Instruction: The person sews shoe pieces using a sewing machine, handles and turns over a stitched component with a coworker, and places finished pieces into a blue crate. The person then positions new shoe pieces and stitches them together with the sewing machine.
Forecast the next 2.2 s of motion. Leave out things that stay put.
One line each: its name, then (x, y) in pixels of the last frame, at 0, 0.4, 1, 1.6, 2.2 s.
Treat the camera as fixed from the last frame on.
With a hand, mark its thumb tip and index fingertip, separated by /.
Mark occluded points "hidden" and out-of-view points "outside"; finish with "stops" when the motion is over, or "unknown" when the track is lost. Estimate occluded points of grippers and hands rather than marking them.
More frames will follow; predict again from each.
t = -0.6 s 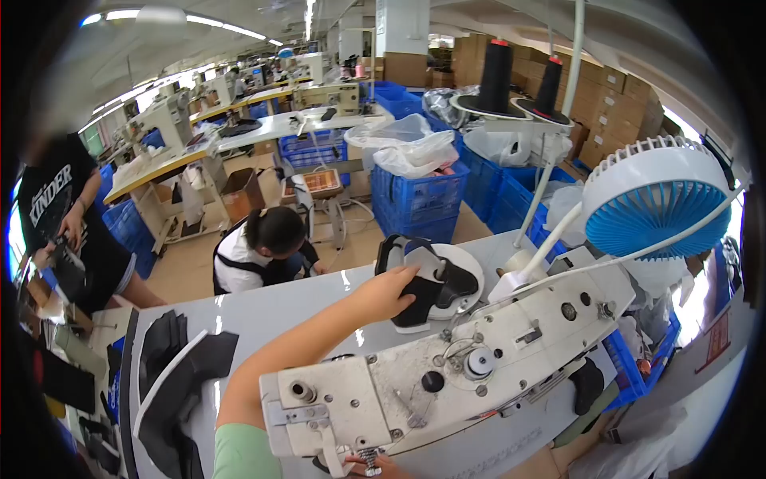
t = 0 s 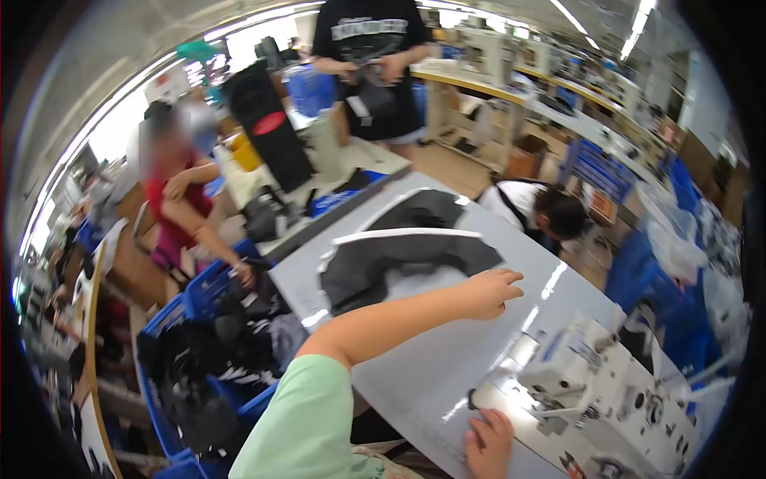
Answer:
black shoe upper with white strip: (395, 250) (401, 247) (403, 245) (414, 281) (402, 326)
left hand: (499, 306)/(519, 296) (429, 274)/(438, 242) (433, 268)/(442, 243) (409, 320)/(431, 309) (424, 404)/(456, 384)
right hand: (467, 436)/(471, 425) (467, 433)/(471, 422) (472, 433)/(474, 423) (475, 433)/(477, 424) (475, 465)/(484, 455)

